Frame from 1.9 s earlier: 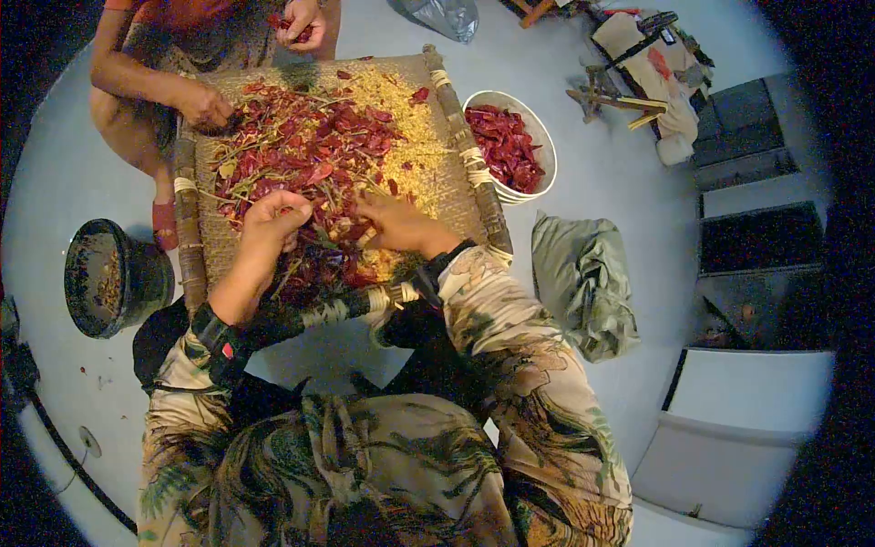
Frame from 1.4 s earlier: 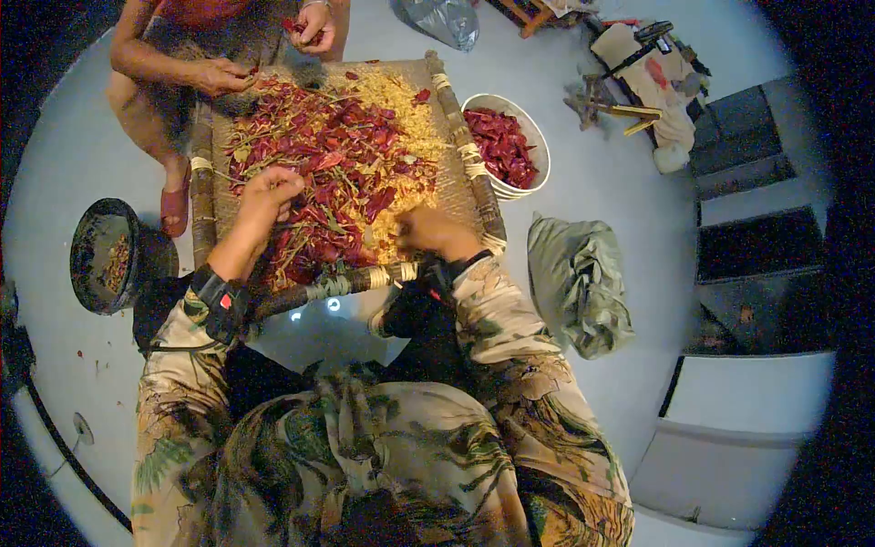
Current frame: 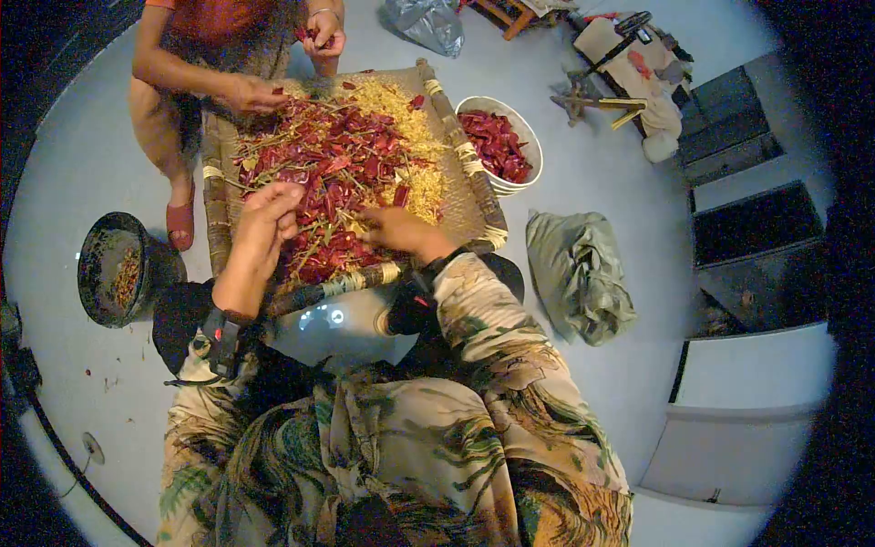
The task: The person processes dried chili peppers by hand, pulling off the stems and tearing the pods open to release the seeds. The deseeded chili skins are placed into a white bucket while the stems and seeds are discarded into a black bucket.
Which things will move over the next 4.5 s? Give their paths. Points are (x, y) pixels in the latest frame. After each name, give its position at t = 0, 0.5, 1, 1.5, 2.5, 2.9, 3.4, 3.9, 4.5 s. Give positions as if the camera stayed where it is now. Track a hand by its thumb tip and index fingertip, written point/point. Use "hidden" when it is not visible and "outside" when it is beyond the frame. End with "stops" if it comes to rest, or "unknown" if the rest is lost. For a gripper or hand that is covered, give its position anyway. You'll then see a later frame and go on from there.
large dark red dried chili: (401, 197) (396, 198) (344, 184) (341, 190) (336, 190) (343, 195) (348, 188) stops
left hand: (298, 191)/(296, 192) (330, 200)/(330, 203) (341, 192)/(331, 189) (340, 199)/(337, 194) (350, 208)/(345, 201) (330, 181)/(339, 192) (215, 165)/(215, 170) (94, 269)/(92, 265) (85, 276)/(82, 280)
right hand: (364, 234)/(360, 220) (393, 196)/(407, 196) (349, 197)/(348, 202) (357, 186)/(354, 177) (354, 193)/(354, 185) (358, 182)/(356, 185) (373, 170)/(366, 169) (369, 169)/(364, 173) (371, 169)/(372, 173)

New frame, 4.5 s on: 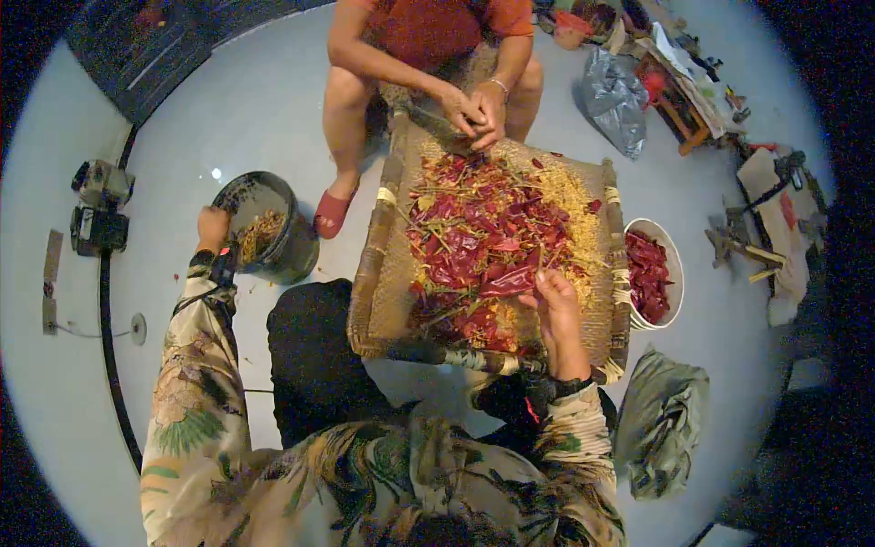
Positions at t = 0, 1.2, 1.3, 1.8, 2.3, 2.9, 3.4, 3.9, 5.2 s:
large dark red dried chili: (510, 282) (504, 286) (506, 289) (508, 283) (522, 284) (512, 283) (507, 287) (508, 296) (533, 291)
bunch of chili stems and scraps: (545, 257) (542, 258) (536, 260) (502, 251) hidden hidden hidden hidden hidden
left hand: (219, 211)/(214, 213) (444, 255)/(442, 238) (494, 287)/(491, 268) (510, 281)/(508, 274) (515, 277)/(519, 256) (502, 284)/(492, 279) (499, 283)/(493, 274) (503, 285)/(498, 282) (488, 273)/(481, 274)
right hand: (540, 274)/(539, 277) (531, 278)/(526, 275) (526, 282)/(521, 279) (516, 281)/(514, 264) (513, 288)/(514, 279) (516, 290)/(520, 278) (513, 288)/(513, 284) (513, 293)/(512, 289) (540, 283)/(536, 287)

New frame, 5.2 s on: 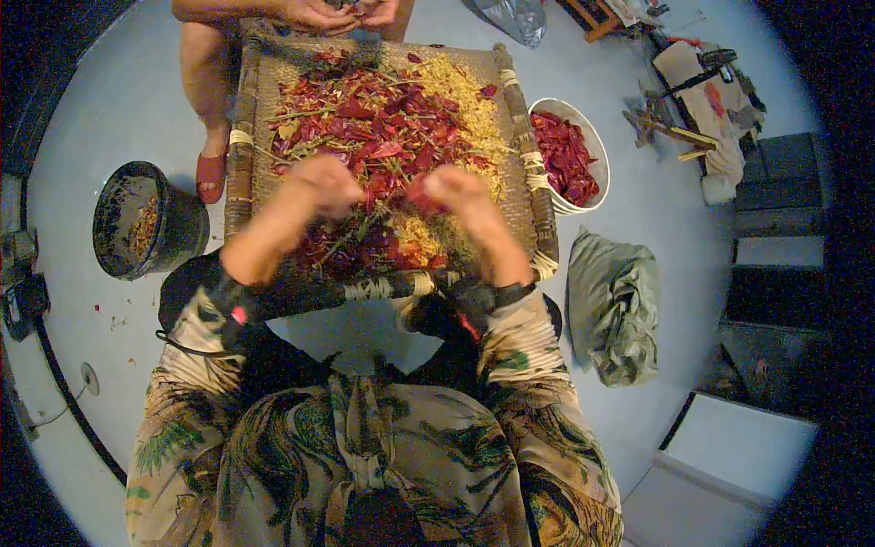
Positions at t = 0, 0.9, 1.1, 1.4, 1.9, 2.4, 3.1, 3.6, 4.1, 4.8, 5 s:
large dark red dried chili: (421, 196) (518, 151) hidden hidden hidden hidden hidden hidden hidden hidden hidden
small red dried chili piece: hidden hidden hidden hidden hidden (394, 158) (387, 187) (374, 186) (371, 196) (381, 190) (382, 189)
bunch of chili stems and scraps: hidden (324, 198) (319, 190) (310, 176) (295, 153) (297, 155) (351, 188) (341, 190) (344, 195) (342, 182) (341, 184)
left hand: (354, 188)/(347, 192) (339, 161)/(342, 151) (339, 164)/(343, 157) (338, 162)/(341, 156) (324, 150)/(323, 146) (330, 151)/(327, 149) (381, 193)/(371, 188) (371, 191)/(358, 193) (363, 192)/(356, 196) (372, 187)/(366, 179) (372, 186)/(366, 183)
right hand: (426, 184)/(423, 190) (537, 150)/(524, 140) (574, 157)/(553, 150) (475, 155)/(470, 152) (405, 151)/(405, 138) (395, 162)/(405, 148) (395, 183)/(387, 187) (390, 182)/(386, 177) (376, 200)/(378, 189) (382, 195)/(378, 197) (383, 200)/(376, 207)

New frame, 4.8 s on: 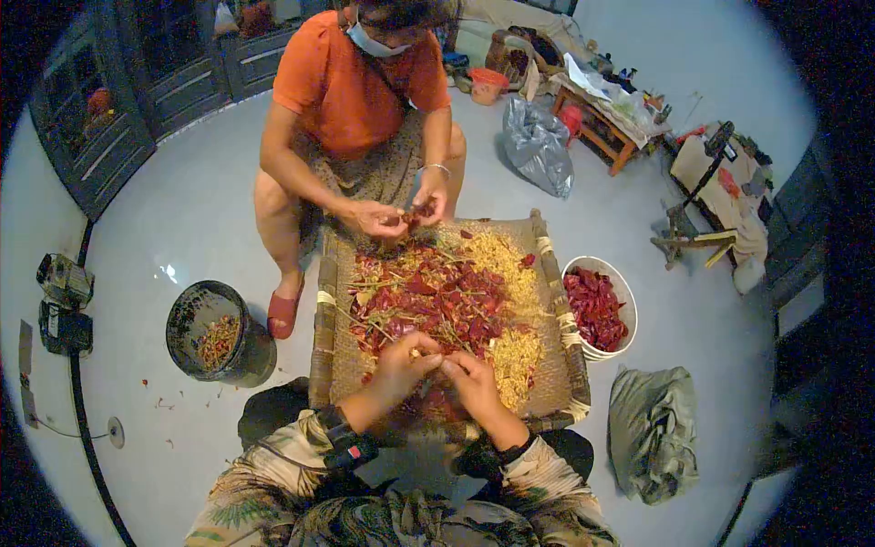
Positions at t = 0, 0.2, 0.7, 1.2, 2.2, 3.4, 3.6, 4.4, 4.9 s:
small red dried chili piece: (444, 360) (445, 359) (437, 363) (436, 363) (488, 335) hidden hidden hidden hidden
wrinkled red dried chili: hidden hidden hidden hidden hidden (473, 338) (462, 347) (448, 354) (450, 359)
bunch of chili stems and scraps: (416, 353) (415, 354) (418, 362) (410, 371) (410, 357) (421, 360) stops
left hand: (438, 358)/(434, 352) (439, 358)/(434, 355) (436, 361)/(433, 357) (431, 353)/(428, 358) (422, 341)/(425, 343) (444, 361)/(441, 359) stops
right hand: (445, 364)/(442, 365) (445, 367)/(439, 371) (439, 365)/(432, 374) (434, 375)/(433, 382) (505, 326)/(500, 323) (475, 345)/(473, 345) (470, 349)/(468, 350) (452, 367)/(453, 345) (450, 366)/(451, 364)

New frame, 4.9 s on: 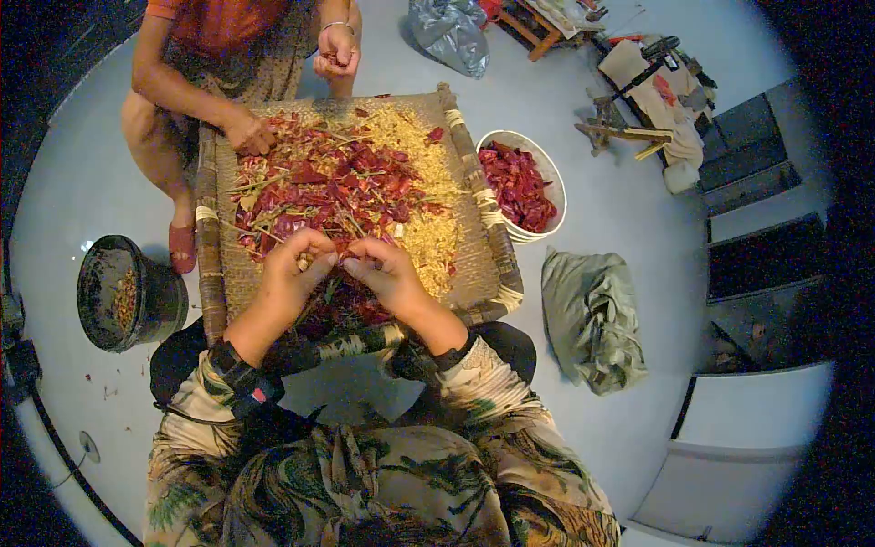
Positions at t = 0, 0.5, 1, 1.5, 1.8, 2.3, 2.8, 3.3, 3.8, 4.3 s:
bunch of chili stems and scraps: (304, 261) (307, 281) (314, 284) (319, 291) (311, 275) (316, 286) (307, 276) (297, 266) (301, 273) (303, 270)
left hand: (331, 256)/(331, 254) (333, 282)/(334, 272) (340, 286)/(327, 272) (341, 289)/(325, 275) (338, 273)/(329, 262) (328, 279)/(324, 268) (325, 269)/(325, 274) (328, 260)/(328, 264) (330, 271)/(325, 270) (330, 267)/(329, 272)
right hand: (346, 265)/(347, 262) (349, 275)/(349, 286) (344, 277)/(344, 284) (343, 270)/(340, 278) (352, 260)/(349, 269) (346, 265)/(346, 273) (347, 269)/(345, 269) (361, 254)/(357, 246) (351, 263)/(346, 256) (349, 264)/(343, 258)

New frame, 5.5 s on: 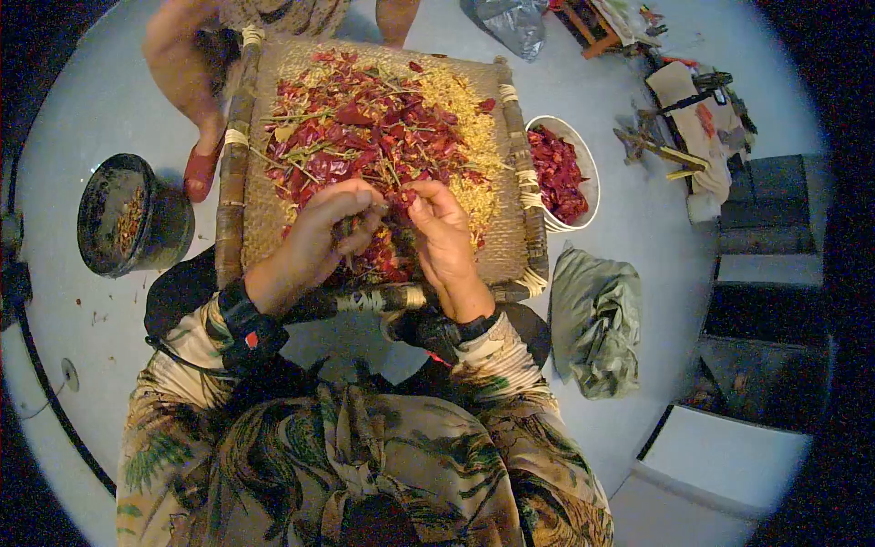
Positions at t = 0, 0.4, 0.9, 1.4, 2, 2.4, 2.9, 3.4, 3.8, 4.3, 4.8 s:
pointed dark red dried chili: hidden hidden (443, 167) (430, 176) (408, 188) (397, 205) (403, 194) (402, 201) (411, 201) hidden hidden
bunch of chili stems and scraps: (347, 224) (344, 217) (339, 208) hidden hidden hidden hidden hidden (344, 214) stops
left hand: (366, 197)/(377, 206) (357, 186)/(358, 195) (352, 185)/(357, 187) (370, 199)/(373, 200) (389, 208)/(383, 210) (385, 202)/(378, 214) (383, 200)/(378, 210) (380, 224)/(378, 212) (381, 213)/(378, 207) (373, 203)/(370, 203) (377, 205)/(376, 204)
right hand: (412, 201)/(408, 189) (588, 181)/(575, 166) (438, 177)/(449, 164) (437, 175)/(435, 176) (422, 193)/(420, 193) (406, 207)/(404, 209) (402, 208)/(400, 208) (402, 210)/(394, 189) (417, 209)/(406, 187) (577, 172)/(568, 164) (439, 151)/(444, 134)

